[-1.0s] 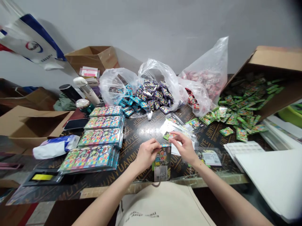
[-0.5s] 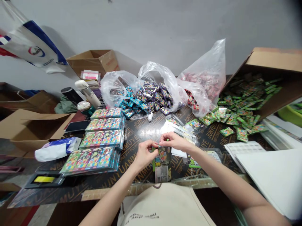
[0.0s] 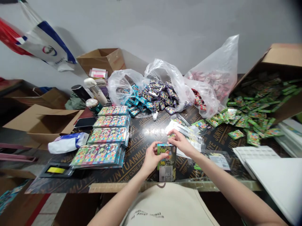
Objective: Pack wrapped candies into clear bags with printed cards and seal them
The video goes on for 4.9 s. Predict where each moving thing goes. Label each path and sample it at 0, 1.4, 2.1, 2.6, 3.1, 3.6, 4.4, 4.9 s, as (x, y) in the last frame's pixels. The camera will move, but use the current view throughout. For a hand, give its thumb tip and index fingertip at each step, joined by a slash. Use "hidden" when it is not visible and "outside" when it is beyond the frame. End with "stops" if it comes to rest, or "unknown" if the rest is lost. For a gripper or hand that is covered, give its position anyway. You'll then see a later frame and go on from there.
clear bag of candies with printed card: (167, 163) (143, 120) stops
clear bag with printed card: hidden (178, 129) (171, 124) (177, 127) hidden hidden (180, 131) (188, 121)
white paper sheet: (184, 151) (184, 151) (165, 141) (170, 148) (175, 143) (181, 151) (196, 156) (196, 156)
clear bag with printed card: (214, 161) (214, 161) (214, 161) (214, 161) (214, 161) (210, 166) (212, 164) (212, 164)
left hand: (168, 155)/(165, 148) (159, 131)/(152, 121) (160, 141)/(153, 128) (161, 141)/(158, 142) (159, 142)/(158, 140) (164, 150)/(162, 151) (182, 155)/(182, 142) (153, 126)/(153, 120)
right hand: (168, 139)/(169, 136) (184, 126)/(185, 128) (179, 126)/(179, 126) (187, 127)/(185, 124) (177, 143)/(176, 143) (207, 151)/(215, 156) (183, 131)/(191, 128) (192, 118)/(193, 117)

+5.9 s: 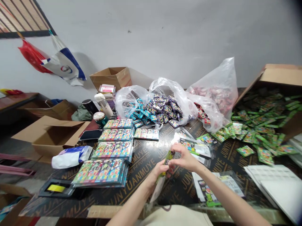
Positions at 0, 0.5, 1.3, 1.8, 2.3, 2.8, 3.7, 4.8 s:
clear bag with printed card: (163, 174) (164, 175) (167, 176) (172, 178) (170, 171) (171, 173) (171, 165) (172, 178)
left hand: (169, 167)/(173, 163) (170, 172)/(173, 162) (166, 162)/(167, 158) (168, 164)/(167, 155) (163, 166)/(175, 165) (170, 167)/(170, 162) (167, 167)/(166, 160) (169, 162)/(170, 160)
right hand: (167, 163)/(172, 158) (169, 169)/(172, 162) (166, 158)/(168, 154) (163, 154)/(166, 151) (173, 146)/(173, 143) (173, 150)/(171, 150) (173, 166)/(171, 157) (178, 159)/(176, 157)

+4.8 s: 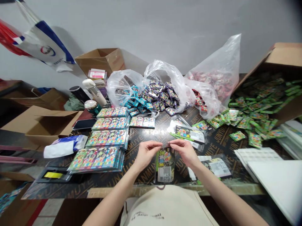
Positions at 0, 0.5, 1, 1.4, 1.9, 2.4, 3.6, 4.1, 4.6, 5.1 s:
clear bag with printed card: (165, 164) (166, 168) (165, 167) (153, 154) (159, 161) (152, 160) (154, 152) (150, 152) (144, 155) (149, 155)
blue wrapped candy: hidden hidden hidden hidden hidden (156, 139) (168, 148) (164, 152) stops
purple wrapped candy: hidden hidden hidden hidden hidden hidden (172, 111) (170, 109) (166, 143) (172, 155)
left hand: (163, 149)/(164, 147) (164, 150)/(163, 151) (159, 152)/(159, 153) (136, 148)/(136, 143) (167, 175)/(167, 150) (153, 136)/(156, 137) (156, 161)/(154, 139) (155, 162)/(154, 143) (166, 140)/(167, 145) (155, 164)/(156, 142)
right hand: (172, 147)/(170, 144) (170, 149)/(168, 149) (173, 164)/(171, 146) (158, 149)/(156, 145) (148, 110)/(145, 103) (163, 154)/(161, 136) (173, 154)/(173, 137) (170, 112)/(171, 111) (169, 155)/(168, 135) (174, 164)/(171, 145)

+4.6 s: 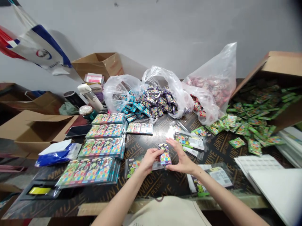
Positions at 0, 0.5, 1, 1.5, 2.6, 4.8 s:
clear bag with printed card: (142, 166) (147, 167) (153, 170) (153, 168) (153, 169) hidden
blue wrapped candy: (163, 161) (163, 161) (166, 167) (167, 163) hidden hidden
purple wrapped candy: (165, 154) (171, 166) (174, 162) (175, 159) (177, 171) hidden
left hand: (164, 150)/(166, 154) (153, 175)/(154, 151) (156, 180)/(157, 153) (158, 177)/(155, 150) (157, 179)/(155, 151) unknown
right hand: (167, 166)/(166, 144) (173, 174)/(169, 154) (174, 171)/(173, 152) (173, 171)/(171, 148) (177, 184)/(171, 157) (218, 88)/(219, 89)

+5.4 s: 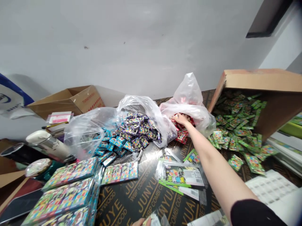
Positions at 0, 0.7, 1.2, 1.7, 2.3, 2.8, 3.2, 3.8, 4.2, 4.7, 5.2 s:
red wrapped candy: hidden (175, 155) outside outside outside outside outside hidden hidden hidden hidden
green wrapped candy: hidden (240, 168) (240, 168) (240, 168) (240, 168) (240, 168) (240, 168) (242, 167) (188, 223) outside hidden
handful of red wrapped candies: (180, 123) (176, 159) (179, 160) stops
right hand: (172, 118)/(175, 115) (173, 158)/(173, 152) outside outside outside outside/(174, 218) outside/(168, 225) (235, 169)/(238, 153) outside/(185, 203) outside outside/(156, 201)

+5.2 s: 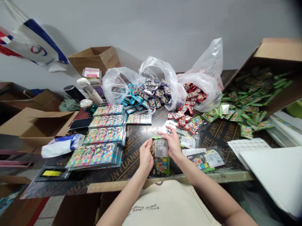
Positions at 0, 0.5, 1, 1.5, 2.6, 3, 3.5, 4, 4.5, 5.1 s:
clear bag with printed card: (160, 157) (158, 157) (161, 158) (163, 159) (165, 157) (162, 159) (162, 161) (156, 156) (149, 149) (160, 155)
left hand: (153, 139)/(154, 139) (150, 140)/(151, 138) (157, 141)/(157, 140) (161, 143)/(159, 143) (161, 145)/(161, 145) (158, 145)/(159, 146) (160, 146)/(159, 148) (156, 152)/(159, 139) (160, 164)/(165, 155) (158, 141)/(158, 136)
right hand: (162, 134)/(166, 126) (165, 141)/(163, 137) (165, 139)/(165, 137) (165, 140)/(165, 141) (185, 149)/(186, 150) (186, 140)/(187, 143) (159, 141)/(163, 143) (188, 138)/(189, 140) (195, 147)/(195, 151) (197, 152)/(198, 152)

